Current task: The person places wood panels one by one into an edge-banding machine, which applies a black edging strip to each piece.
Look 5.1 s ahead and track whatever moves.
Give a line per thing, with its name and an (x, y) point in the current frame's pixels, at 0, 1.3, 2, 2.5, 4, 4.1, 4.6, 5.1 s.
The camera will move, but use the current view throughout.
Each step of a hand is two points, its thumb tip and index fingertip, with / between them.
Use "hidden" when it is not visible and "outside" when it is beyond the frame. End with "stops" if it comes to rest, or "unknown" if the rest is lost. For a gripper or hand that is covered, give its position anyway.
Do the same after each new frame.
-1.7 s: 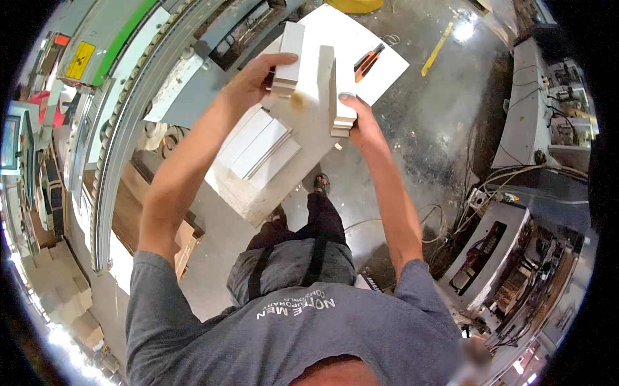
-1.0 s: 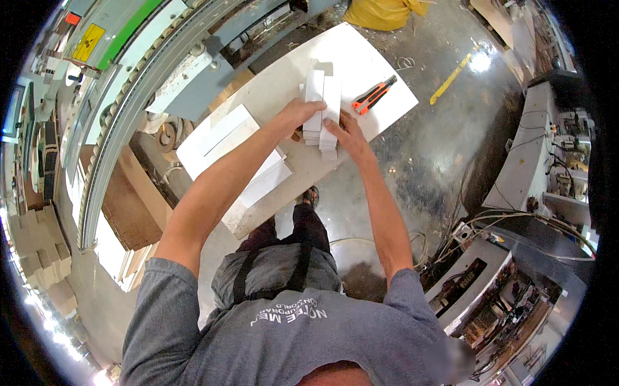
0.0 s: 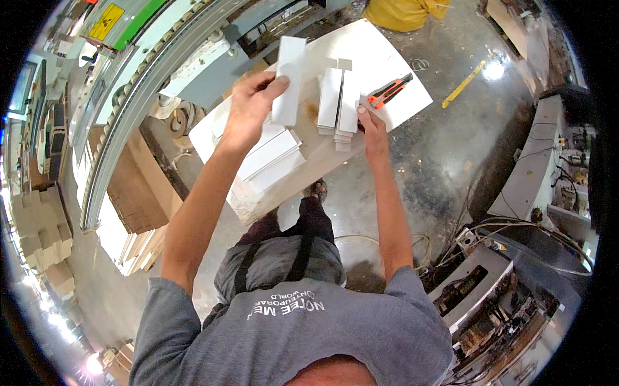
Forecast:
narrow white wood panel: (288, 81) (88, 139) (97, 96) (97, 93) (118, 61) (122, 57) hidden hidden
left hand: (286, 81)/(289, 84) (92, 159)/(83, 152) (96, 110)/(91, 106) (94, 110)/(91, 108) (117, 71)/(117, 73) (120, 66)/(120, 69) (86, 115)/(85, 119) (112, 150)/(111, 149)
right hand: (361, 110)/(359, 108) (94, 144)/(102, 131) (97, 108)/(105, 94) (95, 108)/(100, 102) (114, 72)/(119, 66) (111, 74)/(121, 63) (108, 122)/(108, 108) (210, 133)/(221, 125)

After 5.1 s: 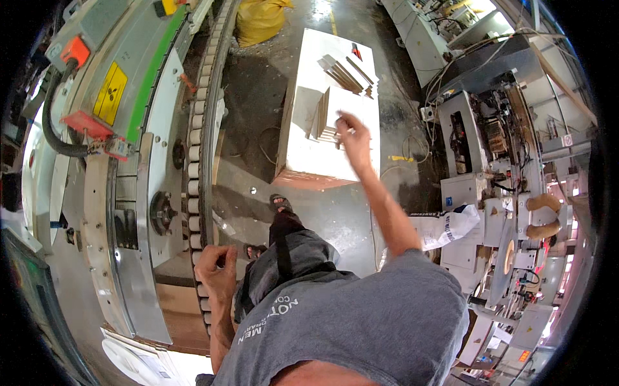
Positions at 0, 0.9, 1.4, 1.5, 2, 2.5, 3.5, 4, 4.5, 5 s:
narrow white wood panel: hidden (355, 60) (173, 221) (146, 242) (117, 230) (118, 226) (114, 201) (117, 180) hidden hidden
left hand: (233, 248)/(229, 249) (274, 176)/(264, 167) (186, 248)/(172, 239) (159, 267)/(148, 260) (125, 251)/(114, 248) (129, 255)/(120, 250) (124, 227)/(121, 225) (127, 199)/(124, 198) (125, 187)/(121, 193) (218, 238)/(215, 238)
right hand: (337, 124)/(336, 116) (354, 68)/(358, 66) (189, 221)/(183, 213) (165, 243)/(158, 229) (129, 247)/(124, 239) (129, 243)/(125, 233) (123, 217)/(126, 220) (127, 192)/(129, 190) (167, 216)/(150, 204) (266, 151)/(260, 138)

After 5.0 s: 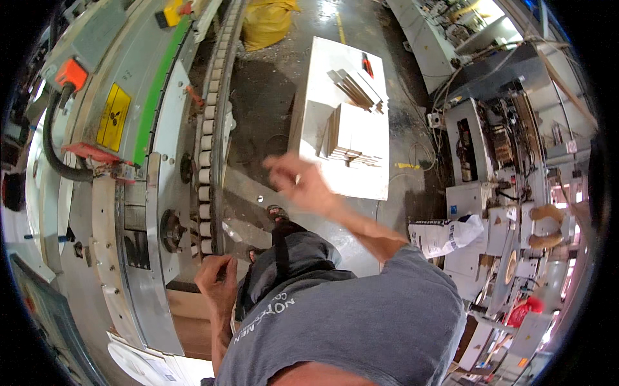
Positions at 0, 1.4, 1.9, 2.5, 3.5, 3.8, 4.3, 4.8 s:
narrow white wood panel: hidden (296, 160) (136, 247) (125, 242) (124, 201) (123, 186) hidden hidden
left hand: (231, 262)/(229, 262) (276, 214)/(255, 192) (152, 268)/(136, 265) (138, 268)/(130, 265) (132, 223)/(131, 225) (131, 196)/(126, 211) (144, 284)/(146, 290) (257, 248)/(252, 249)
right hand: (278, 177)/(272, 163) (305, 151)/(301, 146) (155, 255)/(147, 245) (136, 255)/(133, 244) (133, 212)/(131, 199) (150, 220)/(143, 205) (218, 254)/(205, 243) (384, 149)/(390, 146)

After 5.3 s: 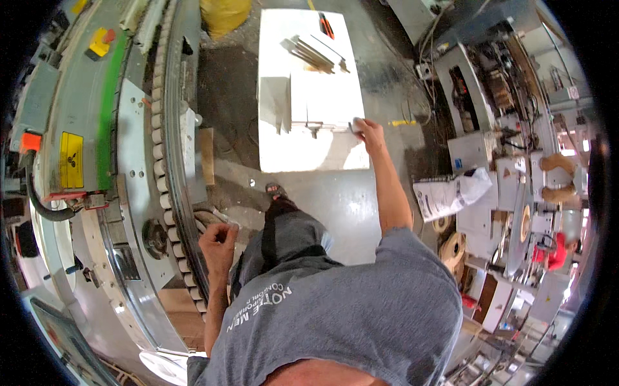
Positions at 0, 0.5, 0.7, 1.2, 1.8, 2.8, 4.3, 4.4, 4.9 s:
narrow white wood panel: (355, 106) (235, 171) (161, 227) (123, 260) (121, 259) (111, 208) hidden hidden hidden
narrow white wood panel: hidden hidden hidden hidden hidden hidden (374, 103) (376, 105) (162, 247)
left hand: (235, 228)/(231, 232) (234, 232)/(206, 215) (189, 258)/(162, 253) (140, 277)/(129, 277) (135, 282)/(132, 282) (118, 216)/(118, 225) (234, 227)/(231, 224) (233, 226)/(230, 221) (183, 264)/(164, 262)
right hand: (359, 122)/(359, 123) (240, 195)/(244, 189) (174, 250)/(174, 246) (136, 270)/(131, 253) (132, 270)/(138, 268) (148, 258)/(138, 245) (372, 122)/(369, 123) (374, 123)/(371, 126) (190, 266)/(181, 254)

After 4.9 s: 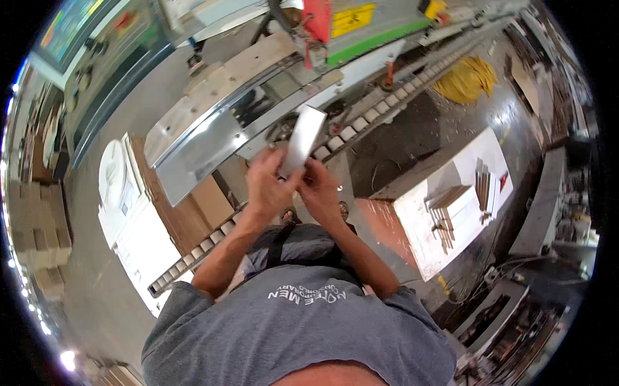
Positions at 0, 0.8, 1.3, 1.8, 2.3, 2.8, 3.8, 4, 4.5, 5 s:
narrow white wood panel: (302, 142) (255, 87) (255, 88) (267, 80) (282, 71) (291, 61) hidden hidden hidden hidden
narrow white wood panel: hidden hidden hidden hidden hidden hidden (457, 237) (457, 237) (438, 215) (264, 111)
left hand: (301, 172)/(289, 149) (244, 109)/(242, 101) (237, 112)/(231, 108) (249, 102)/(242, 104) (278, 83)/(269, 90) (299, 68)/(285, 73) (343, 202)/(339, 200) (343, 199)/(338, 198) (369, 204)/(379, 181) (252, 139)/(245, 116)
right hand: (294, 178)/(299, 163) (252, 104)/(250, 104) (249, 106)/(248, 107) (262, 95)/(261, 98) (281, 89)/(282, 84) (291, 144)/(291, 128) (447, 246)/(445, 251) (446, 245)/(443, 248) (424, 221)/(423, 228) (266, 131)/(265, 125)

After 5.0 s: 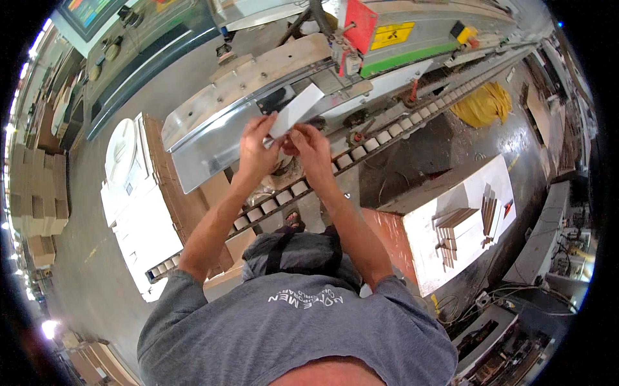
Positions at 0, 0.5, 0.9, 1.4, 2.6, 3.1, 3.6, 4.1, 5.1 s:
narrow white wood panel: (295, 112) (288, 85) (288, 85) (301, 79) hidden hidden hidden hidden hidden
narrow white wood panel: hidden hidden hidden hidden hidden (463, 262) (465, 263) (360, 149) (283, 86)
left hand: (279, 137)/(275, 114) (272, 107)/(270, 97) (267, 105)/(260, 101) (283, 96)/(276, 100) (293, 158)/(285, 162) (353, 209)/(348, 207) (360, 210)/(358, 207) (334, 178)/(337, 153) (262, 110)/(257, 106)
right hand: (295, 132)/(293, 126) (284, 103)/(284, 101) (279, 104)/(278, 100) (291, 95)/(289, 95) (341, 195)/(343, 179) (457, 268)/(456, 272) (461, 269)/(459, 269) (352, 160)/(352, 158) (281, 101)/(283, 104)

